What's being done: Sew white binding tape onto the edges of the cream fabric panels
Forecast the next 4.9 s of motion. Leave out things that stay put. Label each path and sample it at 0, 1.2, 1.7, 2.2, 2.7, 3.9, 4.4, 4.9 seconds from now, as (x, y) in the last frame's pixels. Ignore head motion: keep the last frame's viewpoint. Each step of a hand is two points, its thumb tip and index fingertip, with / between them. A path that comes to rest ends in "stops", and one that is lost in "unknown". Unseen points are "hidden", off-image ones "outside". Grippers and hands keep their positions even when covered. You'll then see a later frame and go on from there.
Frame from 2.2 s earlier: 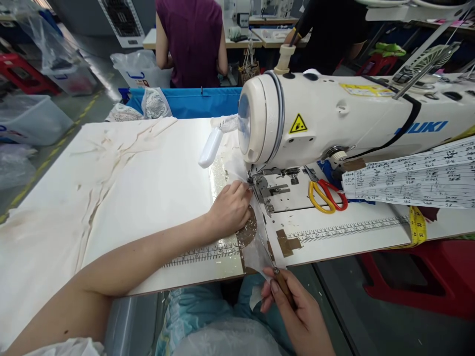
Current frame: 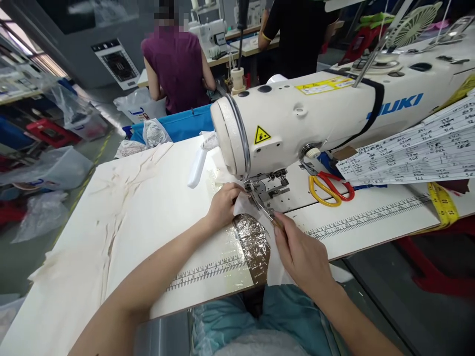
wooden-handled awl: (272, 217) (262, 209) (267, 219) (308, 284) (310, 276) (285, 235) (275, 225) (273, 222)
cream fabric panel: (263, 220) (254, 210) (255, 214) (268, 235) (270, 233) (266, 239) (261, 239) (258, 237)
left hand: (245, 197)/(246, 199) (243, 193)/(241, 197) (247, 201)/(249, 202) (248, 210)/(256, 203) (243, 212)/(255, 202) (241, 203)/(251, 198) (242, 204)/(251, 199) (244, 209)/(250, 201)
right hand: (277, 229)/(274, 215) (268, 219)/(262, 209) (273, 227)/(267, 216) (306, 292)/(290, 276) (302, 278)/(290, 267) (278, 240)/(271, 236) (270, 229)/(263, 227) (267, 225)/(262, 223)

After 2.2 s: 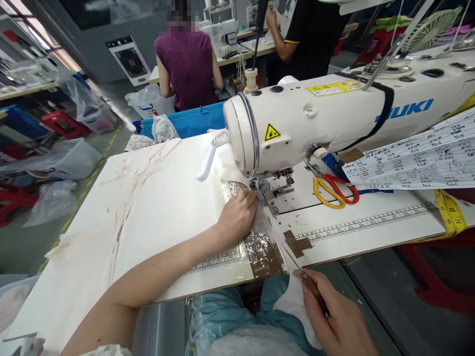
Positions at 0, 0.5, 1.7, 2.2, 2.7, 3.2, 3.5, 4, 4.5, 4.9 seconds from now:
wooden-handled awl: (308, 281) (310, 273) (288, 233) (279, 223) (277, 219) (270, 222) (243, 230) (268, 212) stops
cream fabric panel: (271, 232) (273, 231) (268, 236) (264, 235) (261, 233) (256, 232) (248, 223) (254, 218) stops
left hand: (252, 207)/(260, 201) (247, 209)/(259, 200) (246, 200)/(256, 196) (246, 200)/(255, 196) (249, 206)/(255, 199) (250, 204)/(255, 197) (254, 195)/(251, 199) (248, 190)/(251, 194) stops
right hand: (305, 288)/(291, 272) (303, 275)/(291, 264) (281, 237)/(274, 233) (273, 226)/(267, 224) (271, 222)/(265, 220) (266, 225)/(256, 218) (252, 236)/(239, 223) (272, 219)/(267, 208) stops

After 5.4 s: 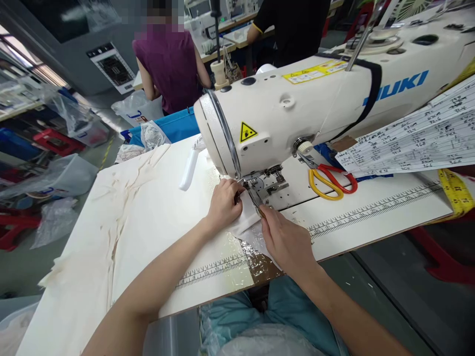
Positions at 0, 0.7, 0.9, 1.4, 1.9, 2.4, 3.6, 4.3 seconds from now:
wooden-handled awl: (260, 211) (258, 206) (258, 208) (282, 261) (283, 254) (276, 241) (262, 222) (289, 236)
cream fabric panel: (250, 223) (247, 220) (248, 222) (260, 245) (262, 243) (262, 238) (252, 222) (257, 221)
left hand: (240, 194)/(243, 193) (241, 191)/(241, 195) (238, 195)/(247, 197) (245, 208)/(253, 201) (246, 215)/(254, 200) (249, 218)/(254, 200) (244, 212)/(249, 198) (255, 222)/(255, 204)
right hand: (264, 218)/(260, 206) (265, 216)/(260, 205) (265, 216)/(261, 205) (290, 269)/(279, 260) (289, 263)/(279, 248) (285, 249)/(276, 238) (269, 230)/(261, 222) (287, 242)/(280, 232)

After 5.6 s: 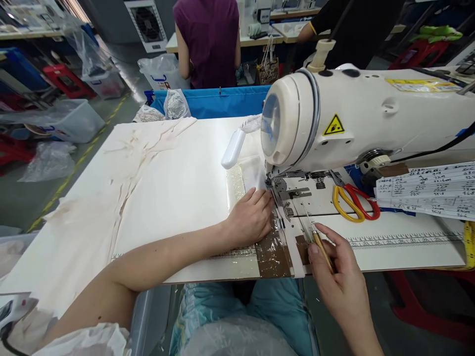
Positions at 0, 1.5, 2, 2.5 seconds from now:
wooden-handled awl: (318, 243) (281, 249) (278, 239) (275, 231)
cream fabric panel: (255, 180) (253, 166) (250, 171) (250, 171)
cream fabric panel: hidden hidden (92, 244) (131, 225)
left hand: (272, 219)/(273, 200) (257, 197)/(264, 191) (90, 238)/(93, 235) (136, 236)/(147, 230)
right hand: (312, 244)/(314, 226) (274, 248)/(267, 235) unknown

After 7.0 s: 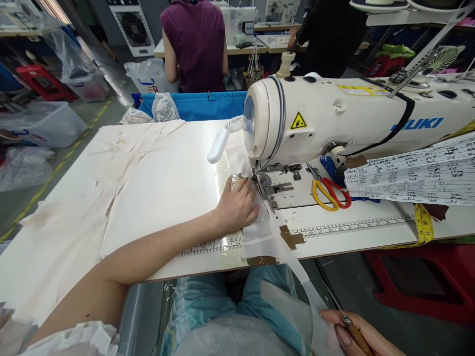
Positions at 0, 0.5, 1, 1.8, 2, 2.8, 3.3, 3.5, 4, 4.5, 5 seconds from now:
wooden-handled awl: hidden hidden (329, 295) (302, 257) (284, 259) (288, 262) (286, 257) (287, 257) (299, 258) (280, 231) (267, 203)
cream fabric panel: (271, 237) (274, 235) (277, 231) (273, 226) (263, 229) (265, 228) (265, 225) (265, 225) (273, 231) (266, 228) (260, 205)
left hand: (258, 204)/(256, 187) (258, 207)/(258, 194) (258, 209)/(259, 194) (257, 205)/(259, 192) (251, 197)/(257, 190) (250, 195)/(255, 187) (255, 209)/(259, 196) (255, 210)/(259, 197) (253, 194)/(257, 192) (254, 186)/(252, 188) (253, 187)/(253, 189)

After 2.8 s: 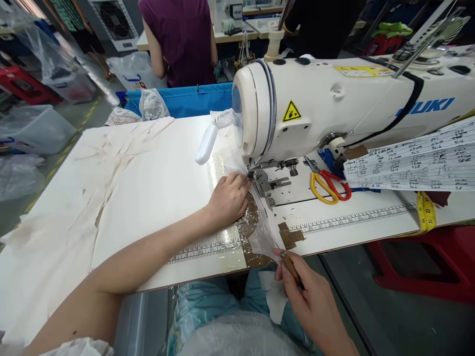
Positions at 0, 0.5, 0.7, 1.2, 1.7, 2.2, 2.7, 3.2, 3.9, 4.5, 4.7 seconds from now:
wooden-handled awl: (287, 262) (286, 258) (287, 257) (299, 262) (278, 232) (263, 202) (263, 199) (262, 199) (264, 198) (307, 269) (302, 274)
cream fabric panel: (263, 227) (262, 225) (263, 224) (270, 232) (263, 228) (256, 204) (255, 203) (254, 201) (256, 205) (273, 229) (270, 228)
left hand: (245, 194)/(250, 184) (251, 208)/(256, 194) (251, 209)/(255, 195) (248, 193)/(253, 190) (250, 184)/(248, 186) (248, 186)/(248, 187) (248, 185)/(248, 186) (250, 184)/(248, 183) (247, 184)/(251, 188) (250, 199)/(256, 192) (248, 205)/(257, 194)
right hand: (284, 266)/(270, 256) (282, 263)/(270, 251) (282, 262)/(270, 248) (286, 264)/(271, 245) (277, 240)/(268, 226) (268, 211)/(263, 201) (270, 211)/(263, 201) (266, 209)/(261, 198) (267, 208)/(262, 198) (307, 277)/(296, 266) (301, 280)/(289, 266)

